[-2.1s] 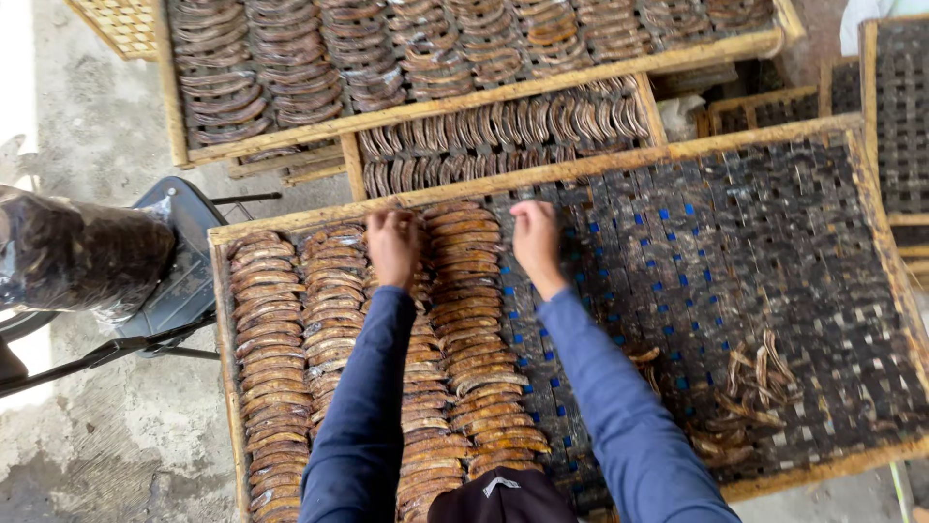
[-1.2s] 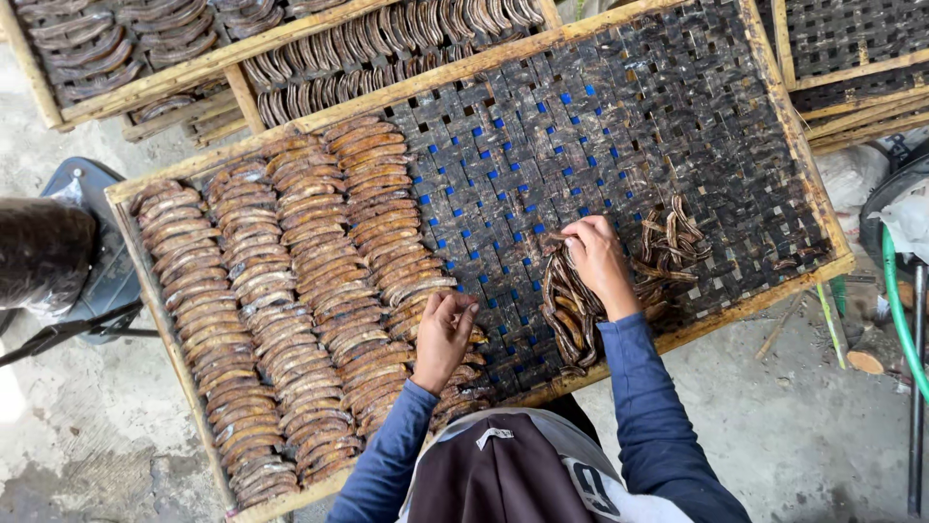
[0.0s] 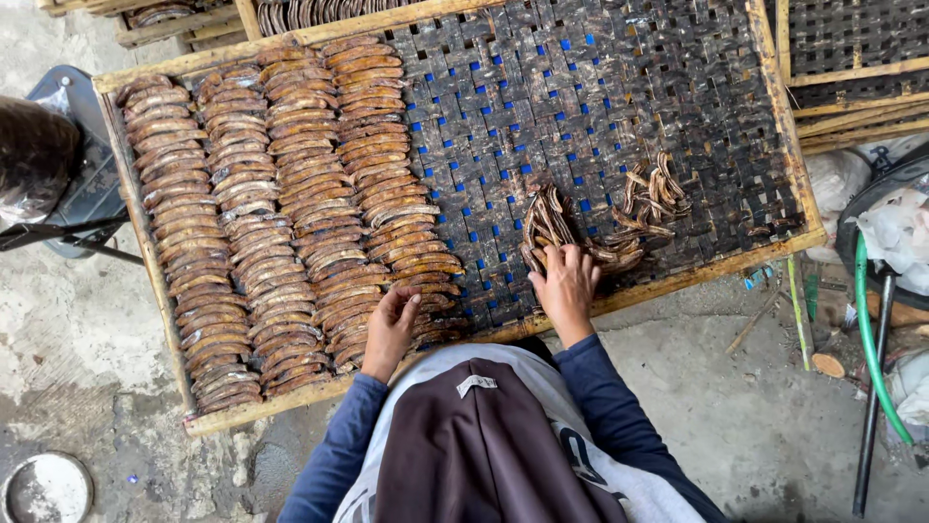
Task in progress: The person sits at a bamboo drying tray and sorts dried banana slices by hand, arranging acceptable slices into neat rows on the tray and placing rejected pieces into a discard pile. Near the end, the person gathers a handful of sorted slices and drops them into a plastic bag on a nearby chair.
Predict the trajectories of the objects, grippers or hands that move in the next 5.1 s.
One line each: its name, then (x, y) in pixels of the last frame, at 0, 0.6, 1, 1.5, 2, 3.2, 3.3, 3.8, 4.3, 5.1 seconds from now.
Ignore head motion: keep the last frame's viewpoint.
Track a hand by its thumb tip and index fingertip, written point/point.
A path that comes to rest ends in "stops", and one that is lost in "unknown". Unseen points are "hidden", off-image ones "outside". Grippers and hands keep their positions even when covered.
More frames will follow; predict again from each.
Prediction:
dried banana slice: hidden (520, 262) (488, 314) (490, 320) (504, 311) stops
dried banana slice: hidden hidden (505, 263) (505, 263) (499, 270) (500, 301) stops
left hand: (416, 299)/(418, 296) (475, 299)/(475, 286) (468, 328)/(466, 319) (466, 336)/(463, 324) (463, 313)/(459, 304) (481, 310)/(479, 304) (481, 309)/(479, 304) (483, 309)/(482, 302) (486, 298)/(485, 291) (476, 283)/(473, 277)
right hand: (531, 273)/(547, 255) (519, 285)/(524, 276) (491, 322)/(485, 314) (502, 324)/(493, 319) (511, 286)/(516, 281) (550, 310)/(552, 307) (553, 311)/(555, 310) (631, 253)/(627, 251) (545, 212)/(560, 203) (492, 276)/(490, 268)

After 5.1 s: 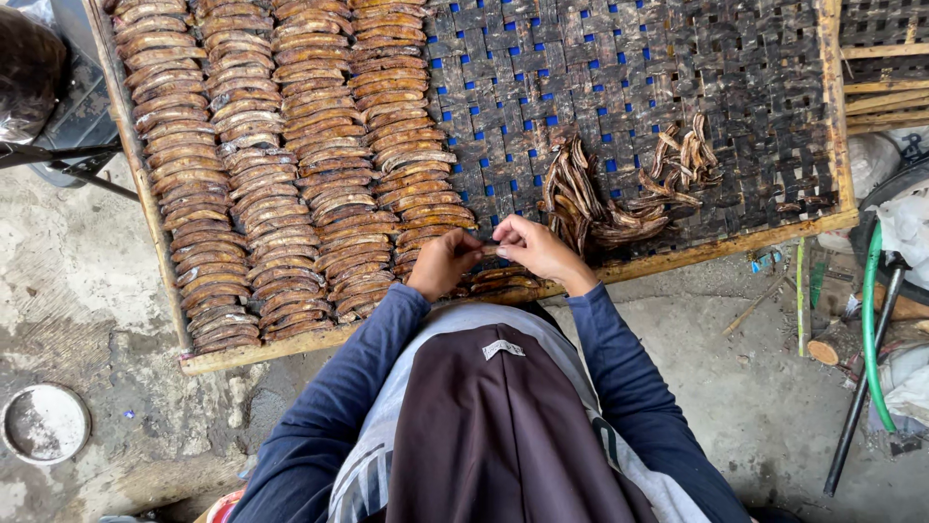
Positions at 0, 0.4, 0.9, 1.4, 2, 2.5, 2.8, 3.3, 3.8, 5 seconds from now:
dried banana slice: hidden hidden hidden (493, 236) (501, 253) stops
dried banana slice: hidden hidden hidden hidden hidden hidden hidden (494, 216) (471, 218) (502, 234)
left hand: (481, 255)/(477, 248) (477, 267)/(475, 258) (482, 256)/(479, 250) (483, 254)/(489, 234) (474, 255)/(472, 248) (480, 241)/(478, 233) (500, 225)/(504, 213) (493, 230)/(493, 225) (467, 231)/(459, 231) (486, 280)/(482, 275)
right hand: (499, 249)/(497, 240) (506, 262)/(506, 257) (546, 207)/(552, 191) (510, 223)/(508, 217) (529, 239)/(534, 237) (550, 201)/(557, 192) (548, 221)/(549, 210) (522, 214)/(512, 194) (544, 214)/(551, 205) (527, 270)/(523, 266)

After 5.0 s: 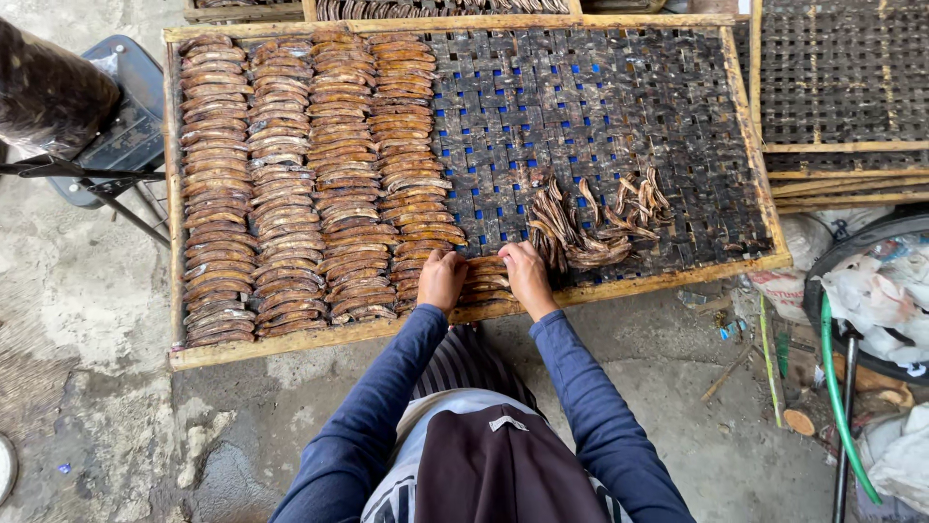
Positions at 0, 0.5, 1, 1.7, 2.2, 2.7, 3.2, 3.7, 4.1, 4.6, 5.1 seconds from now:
dried banana slice: hidden hidden hidden (533, 223) (526, 237) (518, 241) (518, 241) (518, 241) (518, 241) (518, 241) hidden
dried banana slice: hidden hidden (549, 259) (549, 259) (549, 259) (549, 259) (551, 261) (538, 230) (513, 231) (531, 223) (531, 223)
left hand: (466, 263)/(463, 259) (471, 270)/(469, 263) (512, 254)/(510, 248) (516, 222)/(511, 224) (499, 240)/(494, 237) (492, 238)/(486, 236) (513, 239)/(514, 231) (538, 245)/(532, 223) (496, 230)/(492, 220) (483, 233)/(482, 227) (524, 243)/(524, 236)
right hand: (503, 254)/(500, 250) (568, 236)/(565, 229) (560, 227)/(567, 218) (551, 223)/(543, 215) (549, 224)/(550, 223) (572, 255)/(563, 254) (565, 272)/(554, 267) (546, 218)/(545, 208) (531, 225)/(534, 221) (579, 216)/(578, 215) (564, 250)/(570, 243)

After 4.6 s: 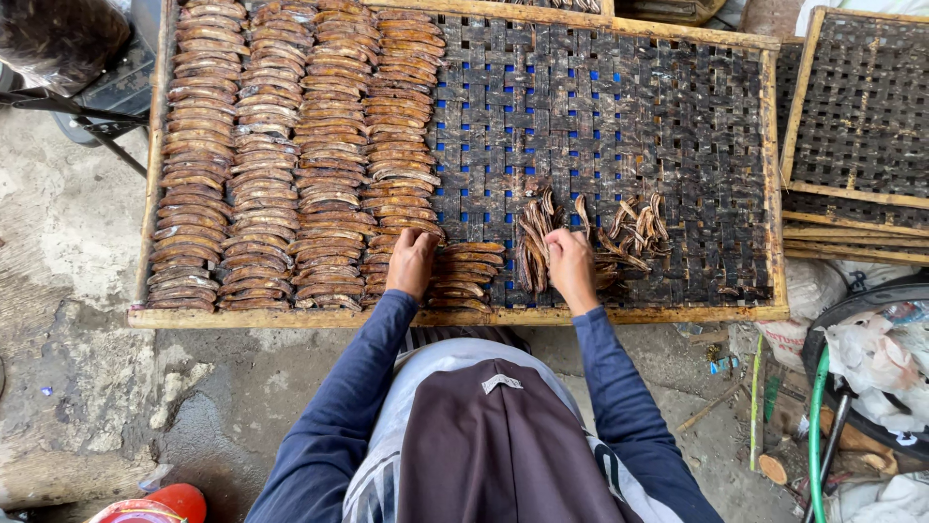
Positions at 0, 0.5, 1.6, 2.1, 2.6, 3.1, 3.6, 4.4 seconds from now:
dried banana slice: hidden hidden hidden hidden (557, 212) (470, 220) (482, 224) (482, 224)
left hand: (433, 244)/(433, 237) (476, 262)/(477, 255) (456, 226)/(455, 219) (459, 231)/(455, 226) (478, 233)/(475, 228) (457, 219)/(456, 214) (457, 220)/(454, 215) (490, 229)/(489, 223)
right hand: (544, 241)/(543, 240) (523, 276)/(530, 269) (488, 233)/(491, 228) (553, 219)/(550, 219) (561, 223)/(563, 219) (489, 215)/(485, 211) (535, 204)/(549, 189) (577, 220)/(582, 212)

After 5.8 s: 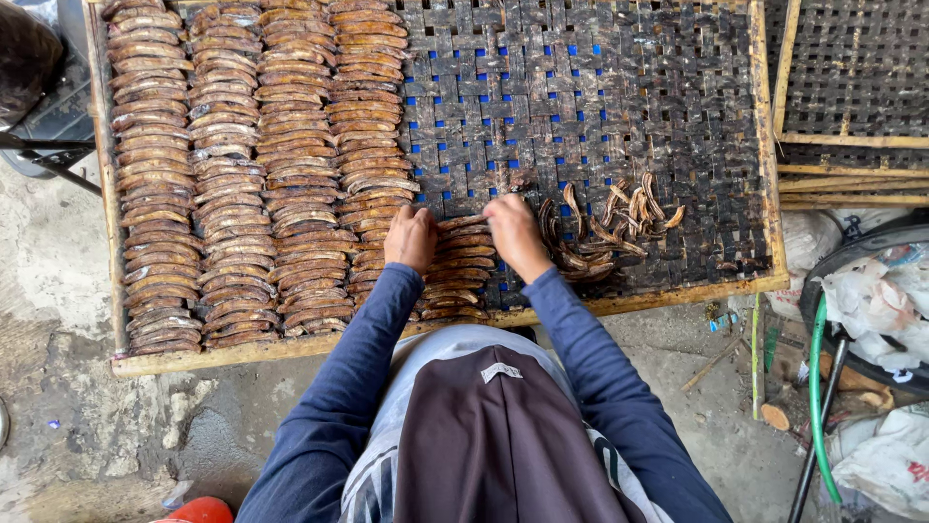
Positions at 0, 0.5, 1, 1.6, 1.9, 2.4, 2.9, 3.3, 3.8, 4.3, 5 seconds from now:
dried banana slice: hidden hidden (495, 215) (445, 186) (448, 208) (449, 214) (449, 214) (449, 214) (449, 214) (449, 214) hidden
dried banana slice: hidden hidden hidden hidden hidden (526, 221) (521, 229) (467, 197) (445, 202) (451, 206) hidden
left hand: (432, 229)/(429, 222) (446, 223)/(445, 216) (493, 224)/(497, 207) (439, 182)/(436, 182) (428, 214)/(422, 213) (422, 215)/(416, 212) (479, 225)/(477, 220) (455, 195)/(461, 187) (430, 202)/(430, 195) (423, 210)/(421, 205) (458, 224)/(450, 223)
right hand: (488, 212)/(483, 212) (511, 220)/(520, 201) (500, 204)/(504, 200) (454, 198)/(451, 180) (462, 200)/(461, 199) (525, 205)/(534, 196) (522, 218)/(526, 211) (479, 199)/(476, 191) (460, 198)/(454, 192) (497, 202)/(492, 199) (481, 209)/(475, 199)

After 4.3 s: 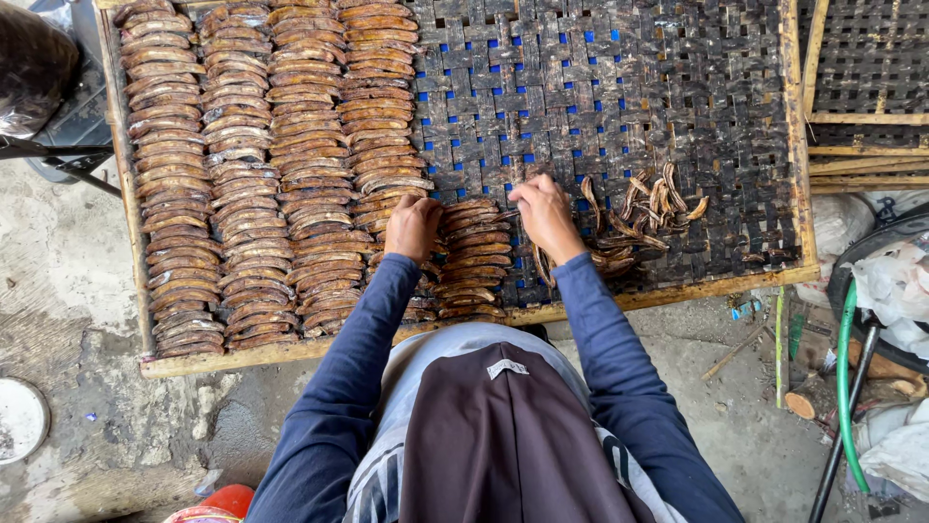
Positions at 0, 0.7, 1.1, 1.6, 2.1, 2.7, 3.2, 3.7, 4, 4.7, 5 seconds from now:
dried banana slice: hidden (481, 210) (449, 207) (450, 199) (462, 200) (470, 198) stops
pale dried banana slice: hidden hidden hidden hidden hidden (527, 226) (552, 228) (584, 223) (680, 205) stops
dried banana slice: hidden hidden hidden hidden hidden hidden hidden hidden (582, 248) (569, 238) (496, 184)
left hand: (439, 210)/(437, 204) (475, 224)/(467, 222) (438, 189)/(454, 207) (438, 213)/(437, 199) (432, 204)/(434, 198) (479, 236)/(478, 229) (559, 233)/(557, 214) (559, 245)/(551, 226) (562, 258)/(562, 245) (558, 239)/(557, 231) (471, 186)/(462, 181)
right hand: (514, 200)/(509, 197) (499, 208)/(492, 198) (449, 225)/(456, 202) (452, 194)/(455, 185) (493, 186)/(489, 186) (538, 239)/(549, 234) (569, 241)/(562, 235) (614, 230)/(611, 220) (708, 213)/(709, 200) (568, 246)/(572, 234) (516, 186)/(518, 178)

